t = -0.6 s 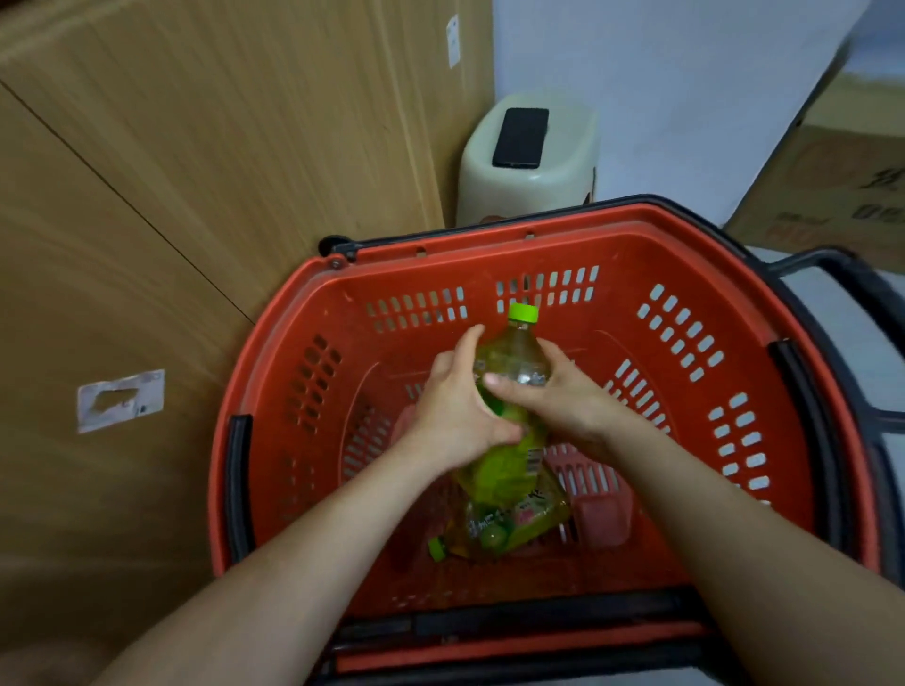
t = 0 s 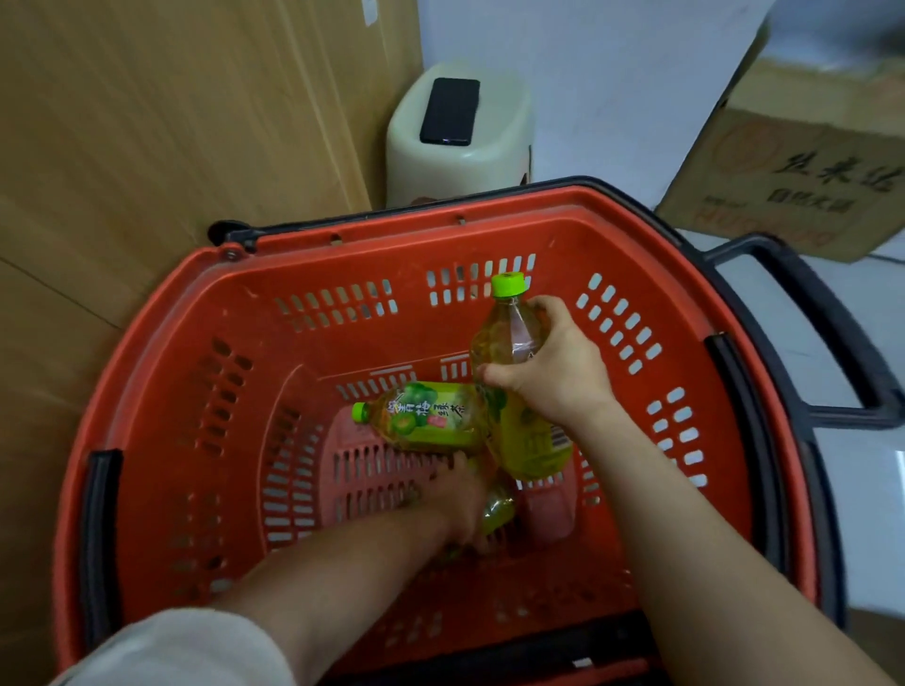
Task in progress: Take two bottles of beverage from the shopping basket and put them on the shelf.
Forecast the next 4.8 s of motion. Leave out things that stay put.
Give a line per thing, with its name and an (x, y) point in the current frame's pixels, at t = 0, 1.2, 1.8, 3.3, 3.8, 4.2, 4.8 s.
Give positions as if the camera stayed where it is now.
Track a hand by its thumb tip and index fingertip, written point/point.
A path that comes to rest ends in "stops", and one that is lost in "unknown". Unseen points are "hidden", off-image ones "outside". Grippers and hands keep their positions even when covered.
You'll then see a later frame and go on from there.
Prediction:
green plum tea bottle: (424, 416) hidden hidden (425, 414) (450, 415) (390, 493) hidden

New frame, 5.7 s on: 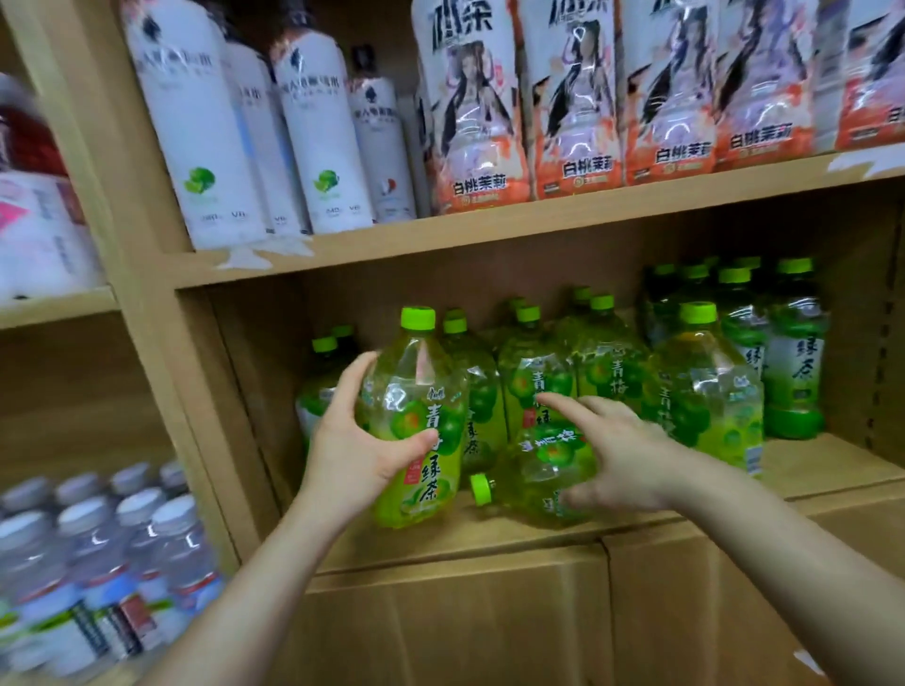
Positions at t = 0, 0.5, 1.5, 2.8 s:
green plum tea bottle: (703, 396) (703, 396) (703, 396) (645, 399)
green plum tea bottle: (566, 477) (576, 481) (565, 420) (561, 407)
green plum tea bottle: (416, 421) (414, 440) (473, 423) (481, 416)
left hand: (439, 440)/(390, 353) (430, 464)/(385, 382) (478, 446)/(450, 381) (528, 450)/(499, 368)
right hand: (554, 500)/(535, 387) (564, 526)/(542, 419) (540, 452)/(614, 365) (674, 399)/(682, 377)

